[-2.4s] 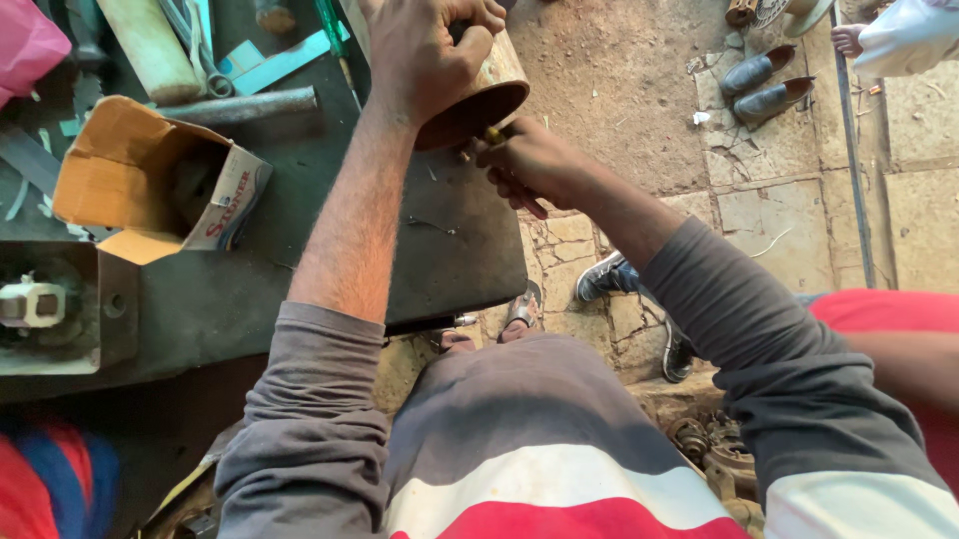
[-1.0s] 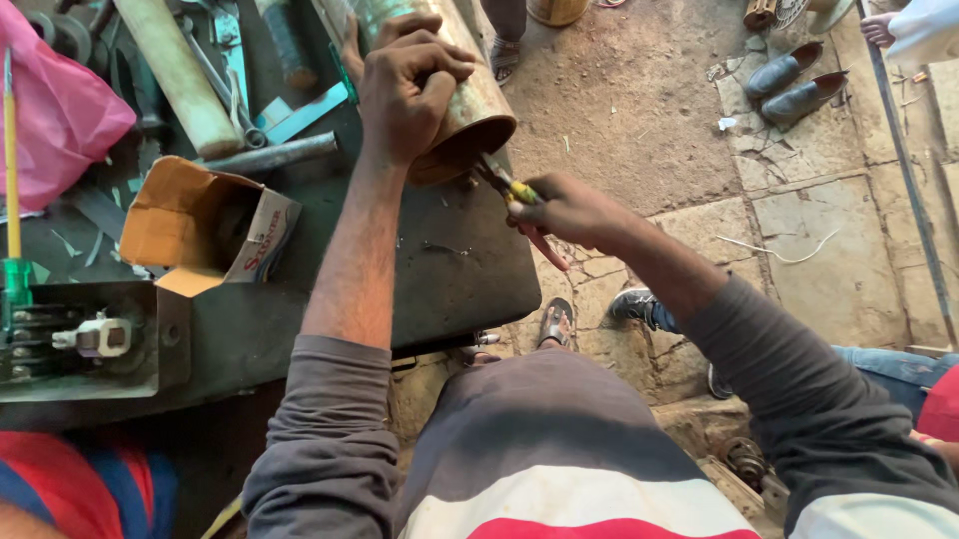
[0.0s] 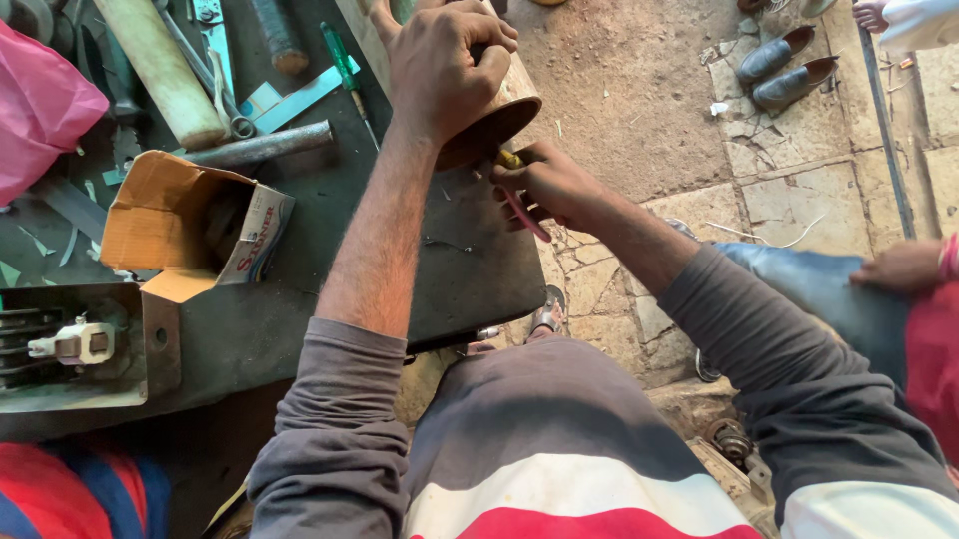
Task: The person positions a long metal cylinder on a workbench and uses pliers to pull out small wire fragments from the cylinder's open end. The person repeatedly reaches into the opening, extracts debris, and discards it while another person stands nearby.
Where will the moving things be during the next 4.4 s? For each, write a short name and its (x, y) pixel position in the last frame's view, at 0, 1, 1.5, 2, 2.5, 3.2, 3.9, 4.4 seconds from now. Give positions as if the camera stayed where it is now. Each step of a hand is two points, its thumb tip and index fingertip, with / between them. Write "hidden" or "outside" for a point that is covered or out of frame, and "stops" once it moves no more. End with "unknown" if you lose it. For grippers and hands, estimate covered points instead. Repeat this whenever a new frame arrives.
long metal cylinder: (462, 67) (468, 74) (462, 66) (447, 57) (448, 66) (451, 69) (442, 51) (452, 69)
pliers with red and yellow handles: (505, 166) (498, 166) (504, 156) (515, 161) (528, 186) (497, 170) (489, 173) (532, 191)
left hand: (486, 41)/(506, 55) (486, 40)/(507, 51) (480, 42)/(498, 55) (477, 47)/(497, 53) (447, 49)/(476, 55) (464, 44)/(487, 57) stops
right hand: (497, 169)/(497, 180) (489, 168)/(490, 179) (518, 188)/(525, 161) (505, 180)/(537, 163) (520, 206)/(536, 194) (486, 170)/(486, 190) (481, 189)/(496, 201) (540, 183)/(539, 168)

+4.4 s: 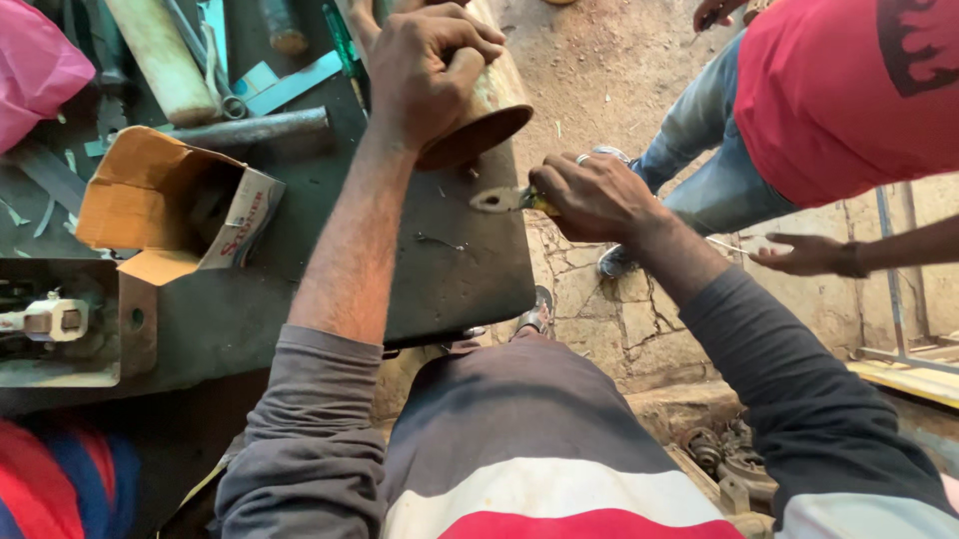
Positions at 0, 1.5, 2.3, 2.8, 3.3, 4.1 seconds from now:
long metal cylinder: (458, 69) (463, 80) (460, 80) (463, 80) (458, 86) (444, 83)
pliers with red and yellow handles: (530, 198) (504, 189) (498, 166) (496, 168) (501, 160) (511, 214)
left hand: (472, 40)/(495, 54) (475, 45)/(497, 50) (476, 45)/(496, 49) (478, 40)/(498, 44) (468, 42)/(486, 40) (434, 46)/(465, 44)
right hand: (539, 191)/(539, 176) (505, 191)/(520, 178) (488, 171)/(496, 187) (480, 166)/(499, 197) (491, 179)/(519, 163) (500, 227)/(502, 232)

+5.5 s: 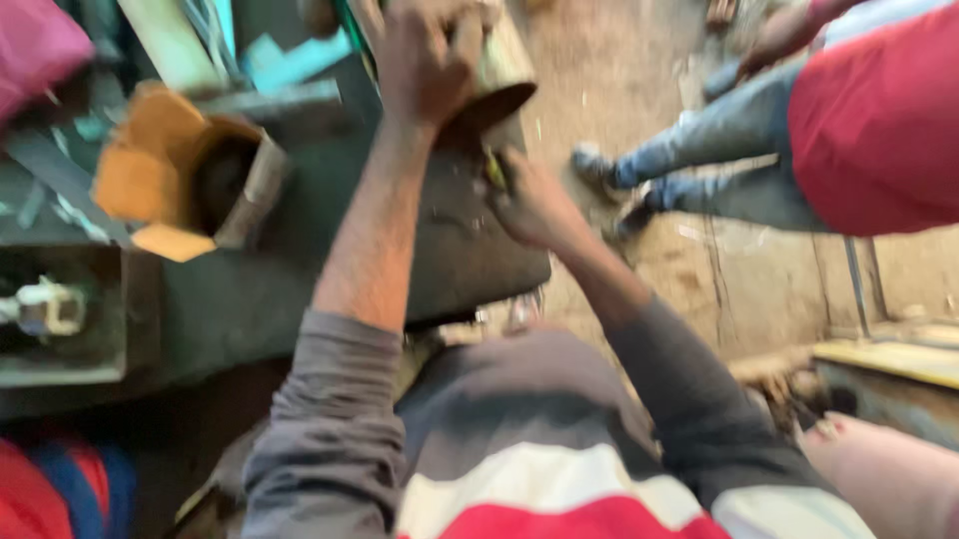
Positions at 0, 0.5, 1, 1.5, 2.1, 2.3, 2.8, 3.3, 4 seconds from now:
long metal cylinder: (465, 60) (468, 47) (464, 39) (464, 33) (463, 33) outside (468, 37) (465, 38) (470, 26)
pliers with red and yellow handles: (494, 172) (493, 150) (487, 156) (495, 147) (515, 132) (523, 146) (595, 181) (506, 158) (446, 156)
right hand: (479, 192)/(497, 176) (494, 149)/(478, 148) (487, 155)/(470, 160) (490, 144)/(478, 147) (525, 153)/(530, 135) (534, 170)/(538, 133) (588, 193)/(580, 186) (507, 160)/(492, 170) (449, 126)/(441, 129)

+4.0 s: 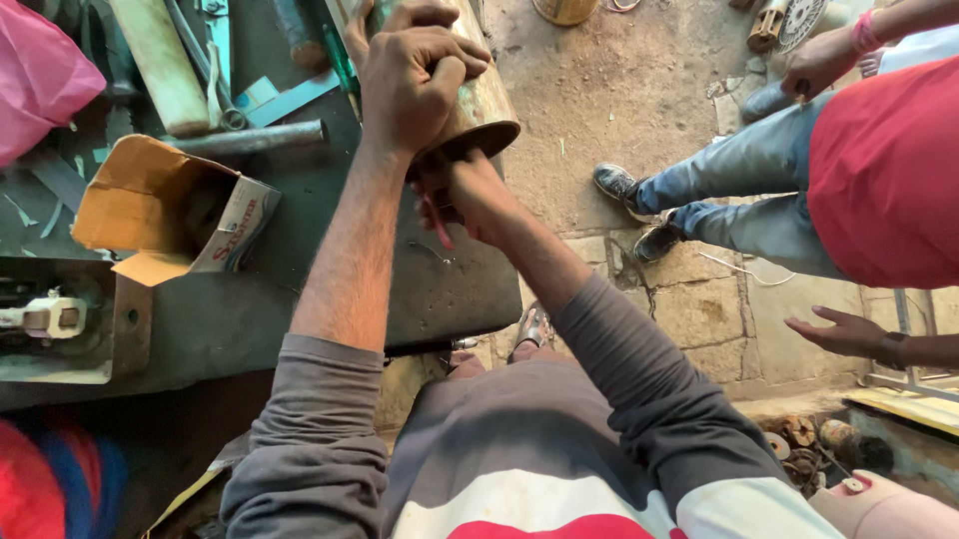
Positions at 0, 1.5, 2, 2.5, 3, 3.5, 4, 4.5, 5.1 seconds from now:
long metal cylinder: (447, 75) (456, 104) (454, 101) (457, 100) (453, 99) (450, 102) (447, 99) (449, 85) (450, 98)
pliers with red and yellow handles: (430, 192) (534, 232) (485, 184) (584, 239) (482, 198) (490, 187) (498, 173) (484, 180) (458, 195)
left hand: (449, 53)/(480, 64) (453, 55)/(475, 56) (457, 53)/(481, 55) (461, 52)/(486, 55) (458, 52)/(482, 58) (453, 55)/(479, 60) (449, 57)/(478, 61) (471, 56)/(493, 65) (444, 63)/(474, 67)
right hand: (433, 164)/(426, 165) (518, 250)/(522, 243) (477, 187)/(475, 192) (572, 248)/(583, 231) (475, 199)/(466, 203) (481, 191)/(480, 196) (502, 190)/(514, 175) (484, 192)/(498, 185) (448, 173)/(438, 188)

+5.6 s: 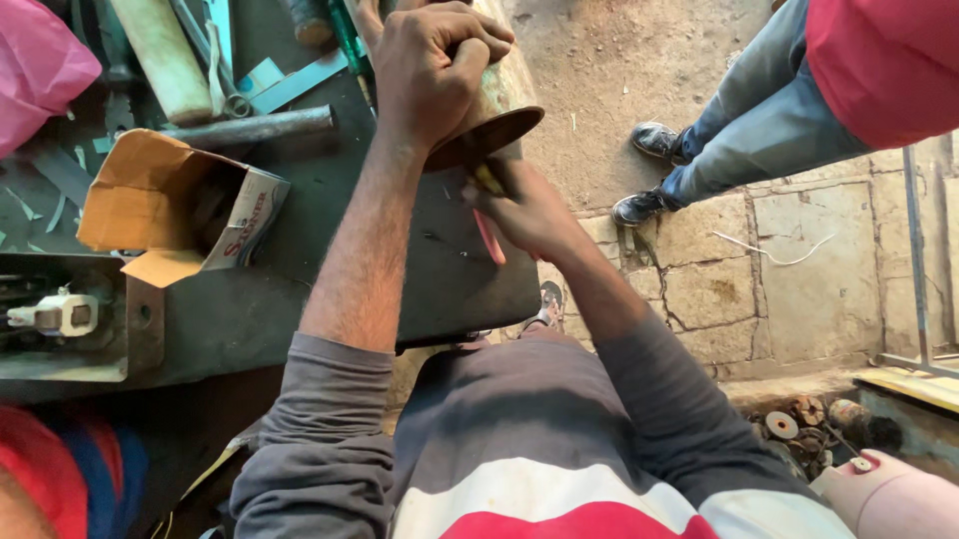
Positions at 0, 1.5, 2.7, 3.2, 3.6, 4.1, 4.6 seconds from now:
long metal cylinder: (465, 69) (456, 55) (455, 52) (459, 66) (459, 56) stops
pliers with red and yellow handles: (484, 183) (487, 190) (489, 187) (512, 172) (518, 178) (592, 267) (554, 236)
right hand: (473, 192)/(478, 193) (485, 186)/(470, 179) (479, 157)/(476, 167) (510, 193)/(511, 198) (505, 188)/(514, 209) (592, 276)/(578, 269) (540, 266)/(533, 221)

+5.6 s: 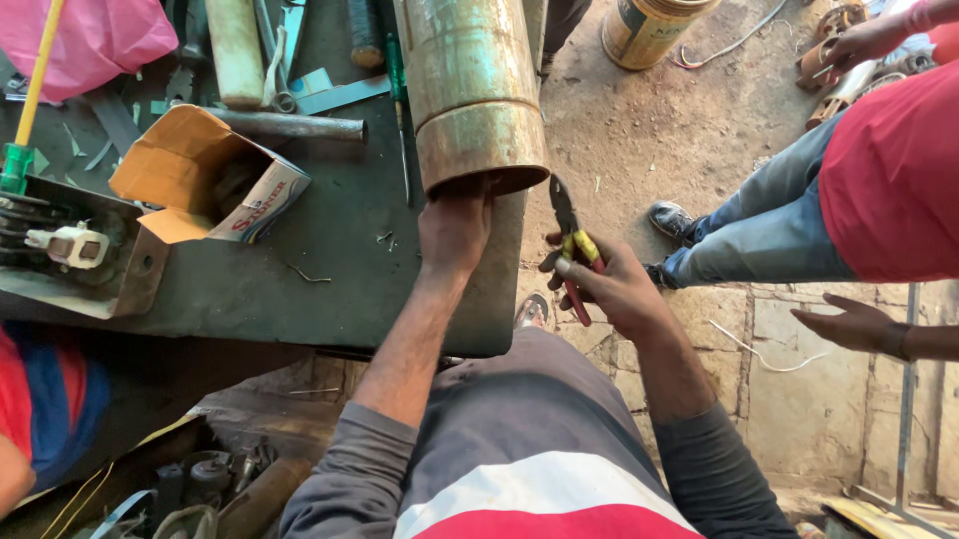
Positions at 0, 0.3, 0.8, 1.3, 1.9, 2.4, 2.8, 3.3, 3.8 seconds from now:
long metal cylinder: (474, 87) (474, 87) (485, 107) (488, 114) (479, 107) (478, 110) (470, 95) (476, 99) (482, 113)
pliers with red and yellow handles: (575, 244) (539, 246) (522, 210) (505, 209) (513, 216) (527, 217) (521, 201) (532, 198) (562, 262)
small tuft of wire scrap: hidden hidden hidden hidden hidden hidden hidden (519, 194) (504, 232)
left hand: (487, 202)/(483, 182) (491, 202)/(490, 196) (492, 211)/(497, 195) (491, 209)/(494, 197) (493, 203)/(485, 181) (488, 198)/(481, 181) (484, 194)/(476, 176) (479, 148)/(487, 115) (484, 130)/(516, 112)
right hand: (559, 262)/(549, 239) (539, 266)/(528, 255) (528, 219)/(517, 204) (508, 176)/(496, 181) (493, 185)/(492, 196) (528, 236)/(536, 231) (516, 212)/(519, 196) (524, 224)/(521, 193) (573, 267)/(584, 263)

